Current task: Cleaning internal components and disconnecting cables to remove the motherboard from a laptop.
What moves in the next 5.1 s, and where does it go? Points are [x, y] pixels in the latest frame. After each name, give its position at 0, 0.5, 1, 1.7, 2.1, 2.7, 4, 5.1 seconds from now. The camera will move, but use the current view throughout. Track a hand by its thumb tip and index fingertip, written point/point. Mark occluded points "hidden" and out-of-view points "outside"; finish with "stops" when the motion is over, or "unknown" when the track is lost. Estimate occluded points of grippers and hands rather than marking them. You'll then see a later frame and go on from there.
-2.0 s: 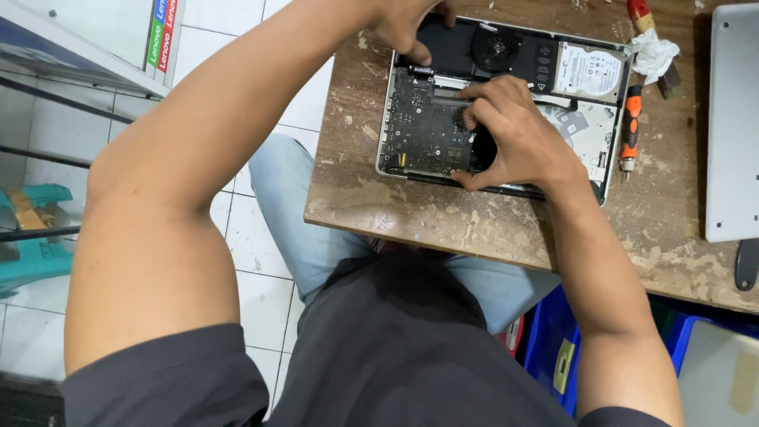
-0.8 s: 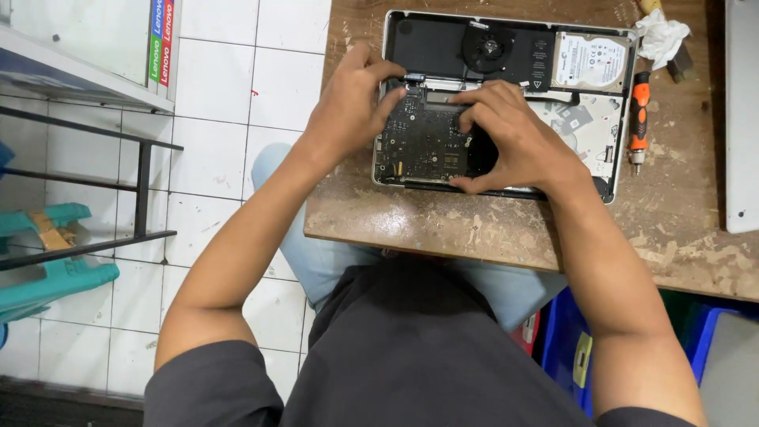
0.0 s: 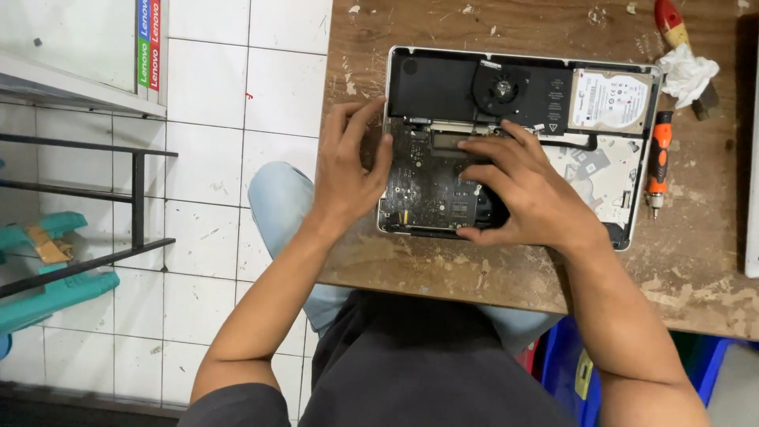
left hand: [386, 135]/[384, 99] [382, 137]/[392, 111] [406, 136]/[391, 116] [402, 131]/[392, 118] [402, 134]/[392, 123] [398, 136]/[392, 127] [402, 133]/[385, 120] [403, 133]/[384, 118]
right hand: [457, 234]/[465, 175] [455, 227]/[472, 179] [453, 221]/[473, 187] [452, 224]/[464, 179] [468, 158]/[471, 115] [448, 127]/[445, 64] [445, 124]/[415, 89] [421, 136]/[432, 134]

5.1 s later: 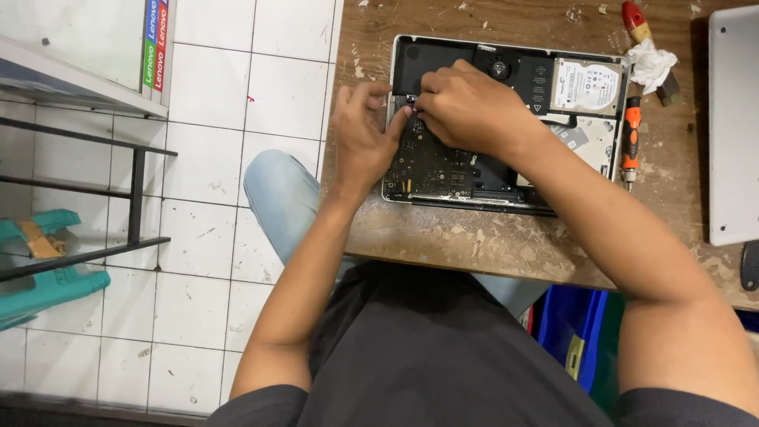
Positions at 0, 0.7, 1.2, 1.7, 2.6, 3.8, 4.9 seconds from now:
left hand: [409, 105]/[392, 93] [392, 114]/[400, 106] [398, 112]/[399, 118] [397, 110]/[396, 92] [400, 112]/[400, 94] [394, 207]/[397, 192] [403, 190]/[388, 179]
right hand: [424, 112]/[434, 111] [418, 109]/[427, 129] [430, 102]/[430, 112] [423, 109]/[420, 103] [435, 88]/[435, 97] [443, 125]/[449, 110] [446, 125]/[450, 108]

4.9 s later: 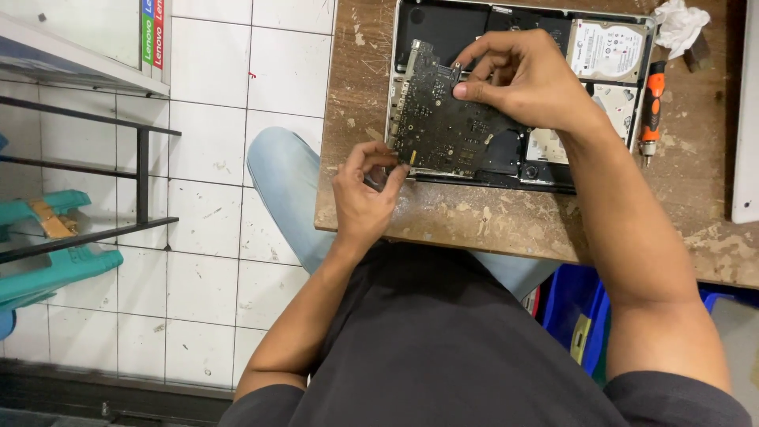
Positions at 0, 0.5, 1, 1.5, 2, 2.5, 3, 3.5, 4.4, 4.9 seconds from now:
black laptop motherboard: [448, 119] [445, 123] [441, 119] [435, 120] [440, 116] [440, 116] [436, 116] [436, 146] [430, 200] [427, 201]
left hand: [406, 164]/[390, 153] [402, 163]/[393, 138] [407, 161]/[387, 134] [402, 160]/[380, 130] [402, 156]/[393, 143] [399, 155]/[397, 141] [395, 159]/[398, 156] [383, 151]/[381, 131] [386, 195]/[373, 164] [392, 187]/[385, 164]
right hand: [451, 93]/[456, 74] [450, 92]/[453, 78] [444, 88]/[435, 68] [430, 180]/[433, 70] [425, 173]/[451, 68] [429, 171]/[453, 67] [420, 168]/[458, 75] [443, 136]/[422, 128] [429, 227]/[417, 233] [425, 233]/[424, 234]

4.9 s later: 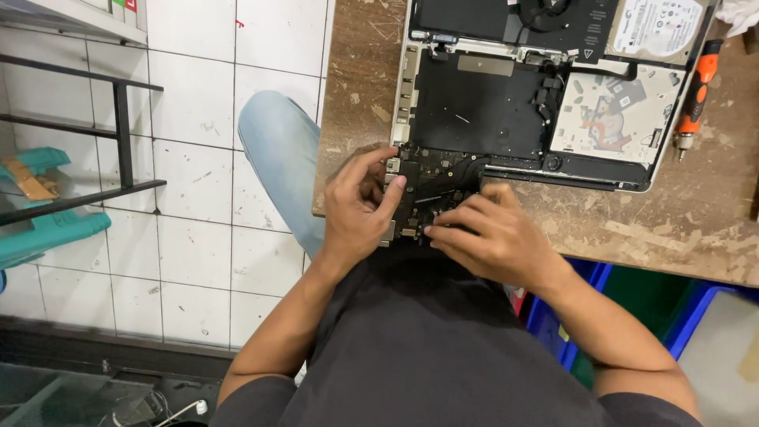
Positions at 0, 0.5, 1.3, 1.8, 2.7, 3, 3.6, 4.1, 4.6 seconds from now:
black laptop motherboard: [439, 195] [434, 204] [429, 201] [434, 196] [396, 192] [364, 155] [410, 108] [542, 19] [584, 39]
open laptop chassis: [546, 74] [546, 74] [546, 74] [546, 74] [546, 74] [546, 74] outside outside outside
left hand: [401, 175]/[393, 149] [397, 175]/[393, 154] [390, 168]/[389, 149] [390, 172]/[389, 154] [340, 162]/[336, 139] [295, 136]/[289, 112] [344, 83]/[334, 54] outside outside
right hand: [435, 229]/[434, 231] [420, 152]/[415, 159] [414, 142]/[419, 144] [437, 132]/[427, 125] [545, 194]/[569, 168] [531, 171]/[543, 174] [547, 98]/[554, 103] outside [754, 9]/outside

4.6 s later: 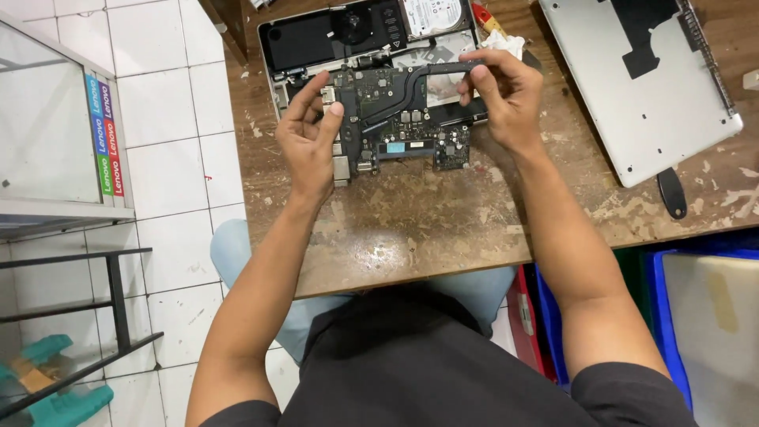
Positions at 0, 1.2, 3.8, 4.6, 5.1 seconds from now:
black laptop motherboard: [389, 116] [396, 180] [381, 222] [374, 227] [364, 232]
crumpled white tissue: [503, 45] [503, 45] [503, 45] [444, 193] [422, 231]
brush with red and yellow handle: [492, 26] hidden [487, 121] [457, 173] [457, 173]
left hand: [339, 104]/[321, 75] [357, 161]/[353, 149] [361, 236]/[342, 212] [344, 231]/[337, 211] [367, 309]/[324, 211]

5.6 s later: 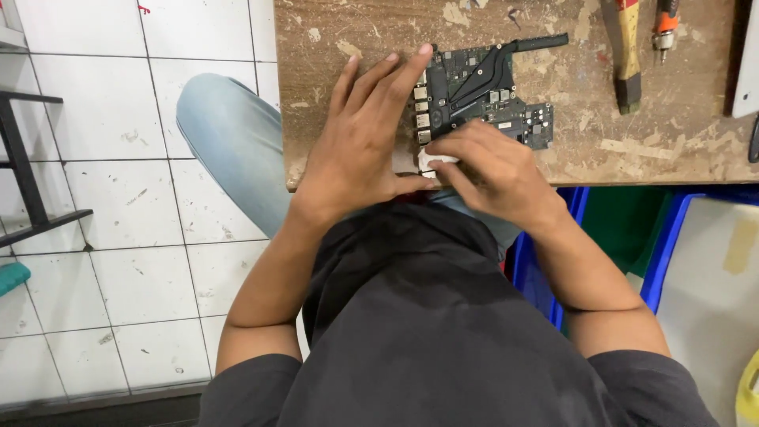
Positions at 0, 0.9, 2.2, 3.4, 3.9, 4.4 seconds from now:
black laptop motherboard: [472, 97] [470, 107] [472, 107] [484, 97] stops
crumpled white tissue: [434, 160] [641, 20] hidden hidden hidden hidden
brush with red and yellow handle: [627, 50] hidden [560, 42] [625, 13] [627, 14] [657, 21]
right hand: [433, 157]/[434, 145] [627, 1]/[655, 47] [514, 44]/[535, 43] [577, 1]/[589, 10] outside/[609, 7] [625, 2]/[629, 11]

